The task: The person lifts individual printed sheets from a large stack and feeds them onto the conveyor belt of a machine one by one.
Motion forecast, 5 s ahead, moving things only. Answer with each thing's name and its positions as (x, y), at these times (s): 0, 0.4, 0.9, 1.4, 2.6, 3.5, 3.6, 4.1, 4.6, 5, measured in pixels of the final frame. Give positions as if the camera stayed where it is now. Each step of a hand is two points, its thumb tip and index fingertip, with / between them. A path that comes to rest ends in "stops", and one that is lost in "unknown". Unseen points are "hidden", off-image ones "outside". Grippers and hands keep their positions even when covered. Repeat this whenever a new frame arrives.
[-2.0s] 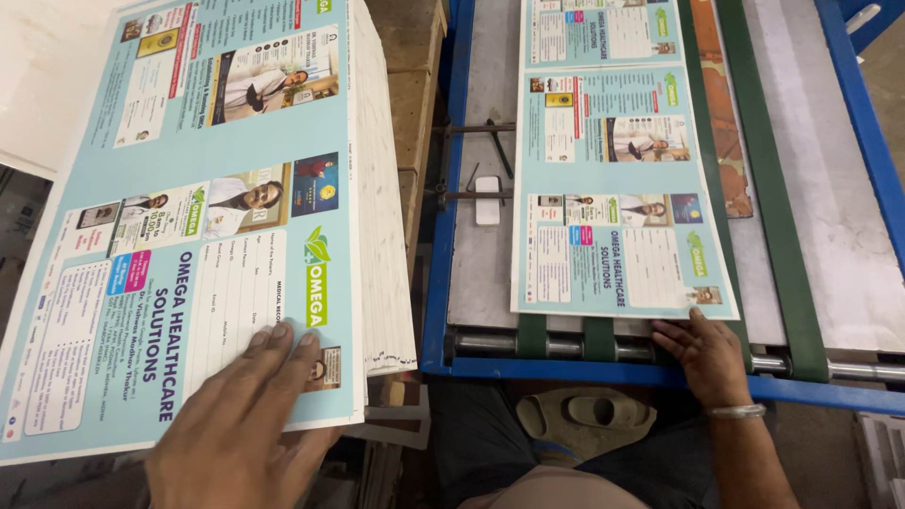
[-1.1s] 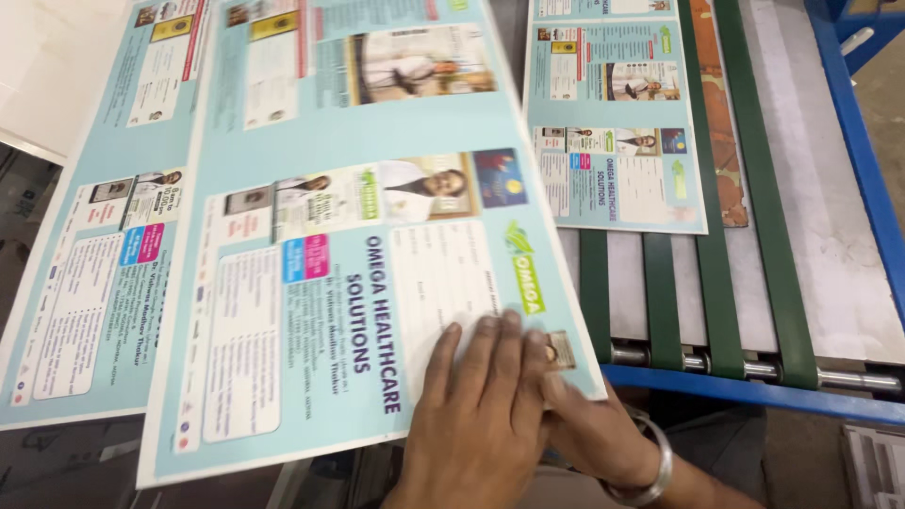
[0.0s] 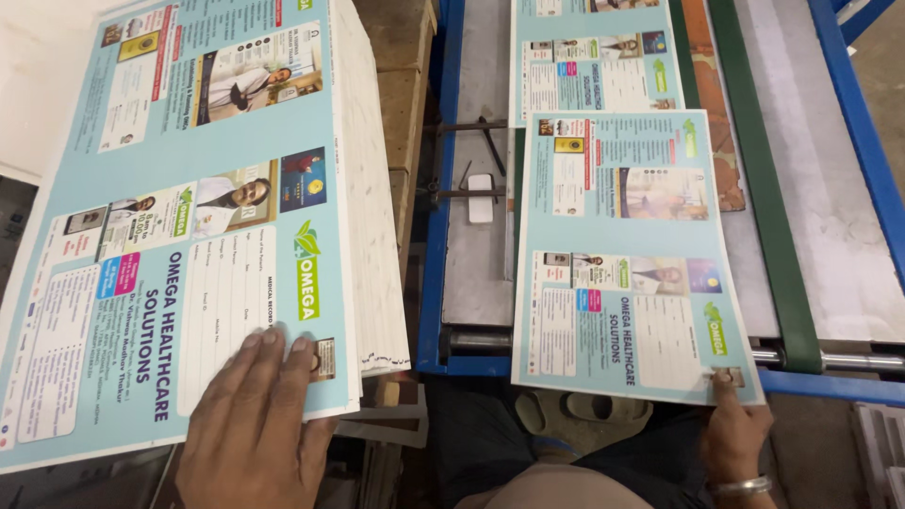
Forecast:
light blue printed sheet: (625, 243) (619, 226) (611, 177) outside outside outside outside outside outside hidden
light blue printed sheet: (191, 177) (210, 180) (208, 188) (206, 195) (619, 239) (611, 200) (614, 194) (613, 113) stops
light blue printed sheet: hidden hidden hidden hidden (207, 169) (198, 183) (190, 181) (180, 170) (172, 180) (528, 124)
left hand: (327, 410)/(297, 349) (334, 402)/(323, 359) (343, 405)/(319, 361) (330, 395)/(323, 331) (334, 396)/(315, 339) (336, 393)/(312, 348) (337, 395)/(314, 349) (309, 402)/(283, 333) (320, 378)/(298, 318) (465, 440)/(417, 368)
right hand: (719, 369)/(718, 363) (706, 343)/(698, 345) (691, 303)/(679, 299) (618, 331)/(589, 307) (707, 367)/(713, 356) (686, 306)/(687, 300) (685, 305)/(677, 300) (672, 324)/(666, 314) (582, 331)/(547, 295) (648, 278)/(645, 267)

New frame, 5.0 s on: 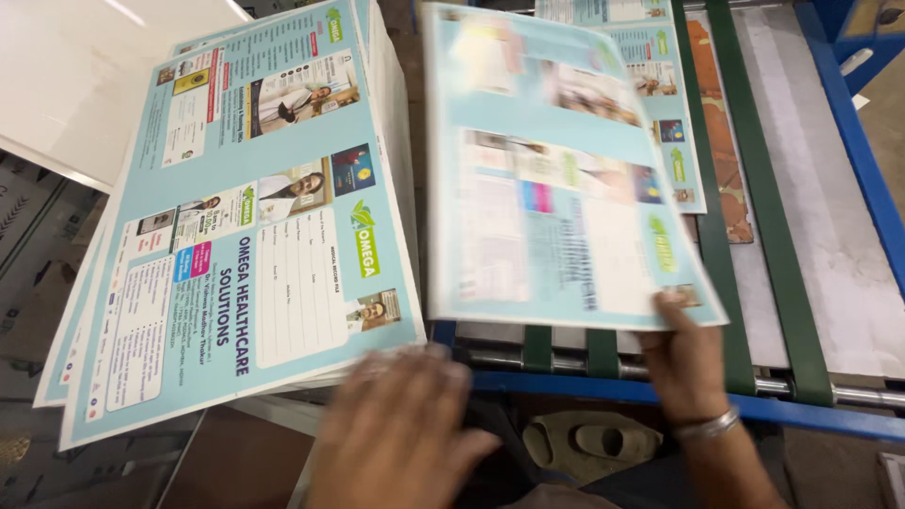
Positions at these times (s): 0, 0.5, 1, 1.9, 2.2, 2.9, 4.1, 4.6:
light blue printed sheet: (554, 153) (638, 245) (627, 246) (608, 164) stops
light blue printed sheet: (243, 177) (249, 175) (269, 179) (235, 188) (373, 192) (624, 237) (624, 218) (595, 36)
light blue printed sheet: hidden hidden hidden hidden (162, 182) (162, 182) (236, 169) (241, 169)
left hand: (488, 440)/(446, 370) (373, 359)/(347, 312) (352, 372)/(348, 328) (301, 384)/(307, 328) (525, 392)/(522, 340) (424, 467)/(416, 419) (338, 404)/(323, 340) (330, 399)/(315, 336)
right hand: (662, 300)/(659, 290) (717, 360)/(723, 347) (704, 376)/(708, 368) (669, 342)/(650, 336) (611, 372)/(577, 325) (698, 350)/(707, 336) (688, 332)/(690, 330) (689, 348)/(674, 347)

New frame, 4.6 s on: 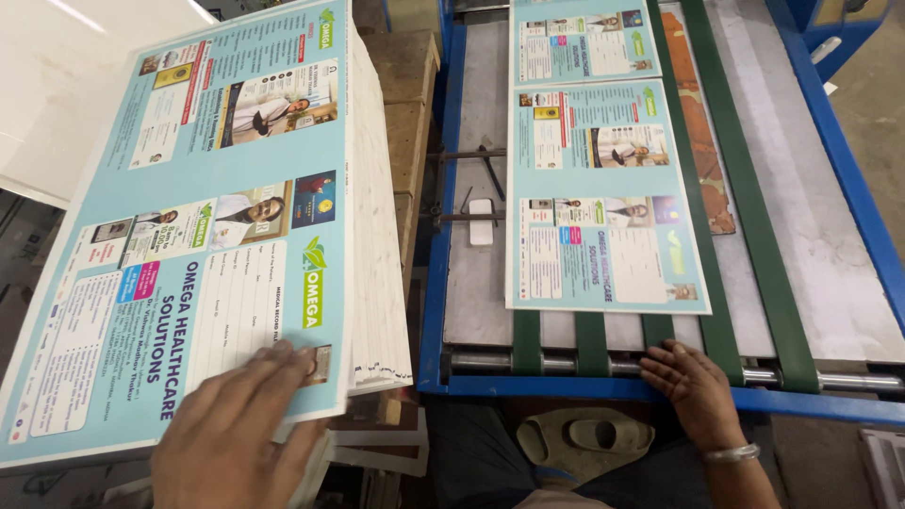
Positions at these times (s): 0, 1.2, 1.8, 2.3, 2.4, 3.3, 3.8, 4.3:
light blue printed sheet: (209, 184) (566, 185) (606, 258) (601, 224) (601, 216) (584, 126) stops
light blue printed sheet: hidden (179, 170) (198, 172) (204, 177) (203, 177) (174, 190) (385, 159) (616, 218)
light blue printed sheet: hidden hidden hidden hidden hidden (287, 255) (287, 255) (199, 164)
left hand: (316, 415)/(297, 351) (354, 390)/(304, 332) (325, 390)/(300, 348) (322, 399)/(300, 352) (323, 400)/(302, 353) (215, 378)/(210, 330) (524, 460)/(489, 378) (316, 395)/(290, 334)
right hand: (679, 343)/(664, 342) (688, 301)/(690, 295) (714, 377)/(720, 364) (696, 329)/(698, 331) (693, 316)/(699, 317) (633, 329)/(612, 316) (585, 325)/(569, 314) (704, 333)/(714, 321)

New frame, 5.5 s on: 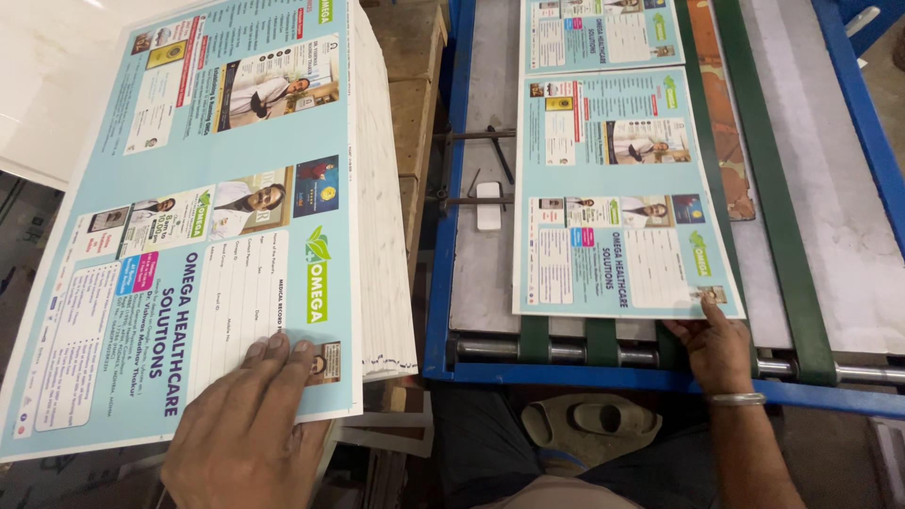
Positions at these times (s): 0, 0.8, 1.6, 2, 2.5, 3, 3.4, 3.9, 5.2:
light blue printed sheet: (617, 185) (601, 30) (601, 30) (601, 30) (601, 30) (601, 30) (601, 30) hidden hidden
light blue printed sheet: (212, 167) (337, 168) (631, 226) (622, 258) (612, 210) (611, 154) stops
light blue printed sheet: hidden (122, 185) (218, 150) (223, 160) (209, 165) (208, 165) (214, 158) (187, 172) (626, 221)
light blue printed sheet: hidden hidden hidden hidden hidden hidden hidden (309, 234) (250, 170)
left hand: (324, 407)/(300, 355) (511, 398)/(498, 348) (332, 385)/(319, 332) (338, 392)/(316, 337) (328, 394)/(314, 341) (332, 399)/(314, 344) (336, 407)/(307, 336) (231, 390)/(225, 332) (352, 359)/(329, 313)
right hand: (705, 300)/(694, 297) (572, 386)/(530, 336) (716, 349)/(721, 342) (712, 394)/(710, 392) (698, 319)/(701, 325) (694, 325)/(683, 318) (680, 345)/(670, 335) (634, 327)/(612, 308) (711, 335)/(714, 324)

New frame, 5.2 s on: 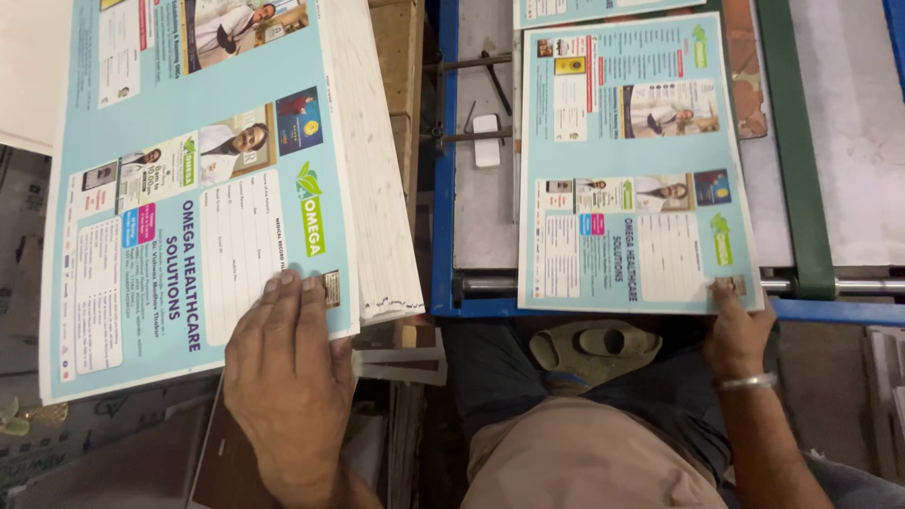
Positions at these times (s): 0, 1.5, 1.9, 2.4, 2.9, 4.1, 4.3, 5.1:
light blue printed sheet: (631, 161) (609, 58) (609, 58) (609, 58) hidden hidden hidden hidden
light blue printed sheet: (198, 120) (208, 145) (380, 119) (631, 125) (619, 162) (613, 68) (613, 68) hidden
light blue printed sheet: hidden hidden (145, 143) (199, 131) (225, 131) (224, 119) (215, 130) (612, 126)
light blue printed sheet: hidden hidden hidden hidden hidden hidden (343, 215) (207, 119)
left hand: (340, 321)/(310, 275) (292, 356)/(284, 293) (527, 333)/(517, 275) (362, 324)/(322, 270) (357, 325)/(334, 285) (304, 312)/(297, 274) (280, 316)/(279, 275) (348, 324)/(311, 277)
right hand: (717, 277)/(721, 266) (642, 267)/(630, 251) (545, 336)/(536, 283) (714, 237)/(731, 230) (709, 271)/(719, 268) (638, 257)/(620, 250) (611, 259)/(588, 243) (706, 235)/(718, 226)

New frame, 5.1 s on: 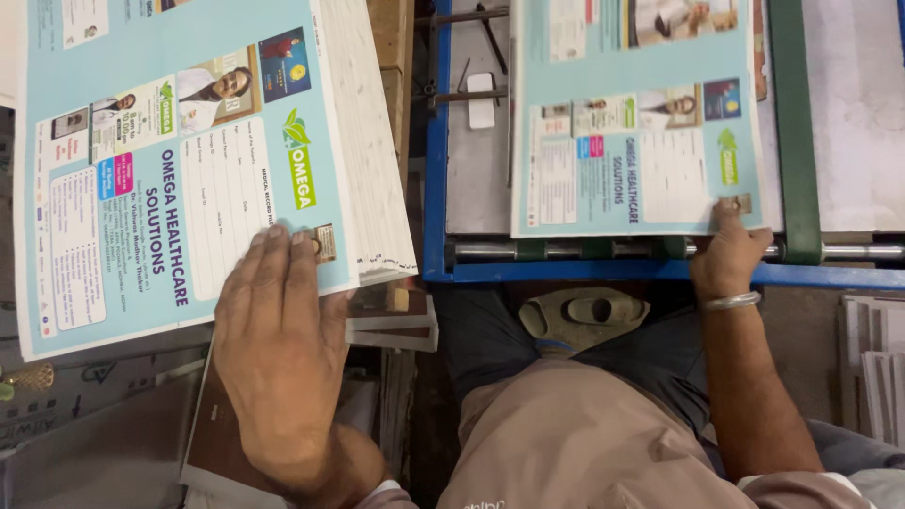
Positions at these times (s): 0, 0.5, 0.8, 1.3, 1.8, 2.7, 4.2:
light blue printed sheet: (636, 73) (632, 126) (628, 95) (631, 5) (631, 5) (631, 5) hidden
light blue printed sheet: (172, 57) (191, 60) (191, 68) (182, 61) (161, 63) (492, 36) (632, 41)
light blue printed sheet: hidden hidden hidden hidden hidden outside (132, 38)
left hand: (341, 293)/(300, 242) (337, 279)/(316, 259) (342, 282)/(318, 257) (344, 298)/(311, 262) (321, 312)/(289, 253) (444, 347)/(401, 293) (316, 316)/(285, 257)
right hand: (720, 203)/(734, 193) (717, 252)/(727, 252) (711, 208)/(734, 215) (693, 190)/(685, 186) (685, 222)/(680, 211) (691, 188)/(673, 191) (711, 184)/(698, 181)

